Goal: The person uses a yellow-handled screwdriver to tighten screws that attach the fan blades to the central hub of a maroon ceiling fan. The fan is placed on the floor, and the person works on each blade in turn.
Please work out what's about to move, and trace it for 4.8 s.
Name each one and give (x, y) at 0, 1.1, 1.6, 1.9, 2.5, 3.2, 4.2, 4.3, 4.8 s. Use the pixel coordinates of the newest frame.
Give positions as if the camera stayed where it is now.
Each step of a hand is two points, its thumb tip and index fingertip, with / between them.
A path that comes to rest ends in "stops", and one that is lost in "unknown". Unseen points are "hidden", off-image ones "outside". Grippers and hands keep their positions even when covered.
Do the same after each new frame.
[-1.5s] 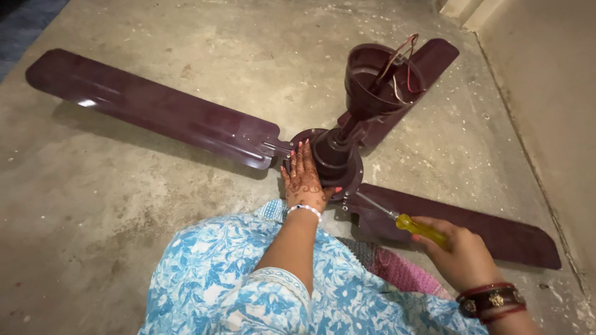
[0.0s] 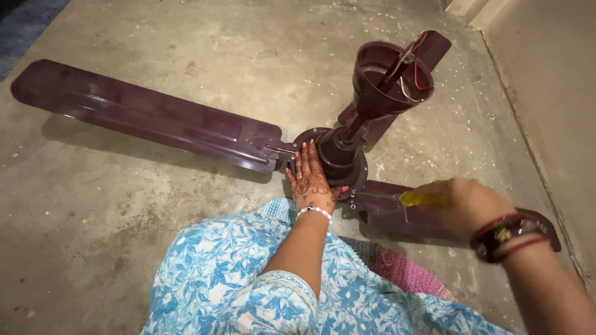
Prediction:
yellow-handled screwdriver: (412, 198) (414, 210) (410, 207) (411, 206) (407, 198) (390, 176) (419, 192) (411, 192) (403, 188)
right hand: (419, 212)/(414, 197) (429, 220)/(422, 206) (426, 211)/(419, 203) (426, 209)/(422, 202) (422, 202)/(408, 196) (420, 167)/(388, 166) (445, 188)/(457, 183) (438, 188)/(449, 181) (421, 181)/(432, 174)

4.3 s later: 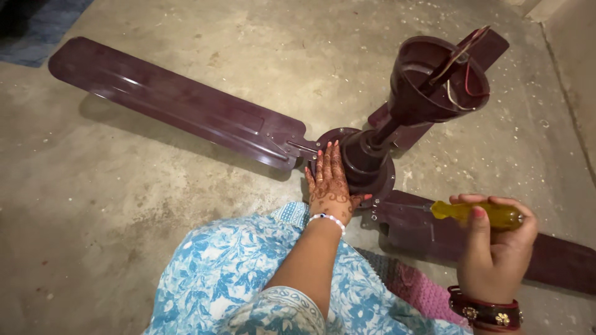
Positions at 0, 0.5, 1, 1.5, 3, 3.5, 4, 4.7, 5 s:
yellow-handled screwdriver: (447, 210) (437, 205) (429, 191) (416, 187) (428, 188) (439, 208) (436, 206) (436, 248) (452, 238)
right hand: (481, 209)/(495, 203) (460, 200)/(475, 193) (451, 172)/(472, 169) (468, 156)/(450, 177) (461, 153)/(459, 166) (459, 198)/(455, 201) (456, 191)/(450, 197) (445, 265)/(444, 244) (460, 251)/(460, 235)

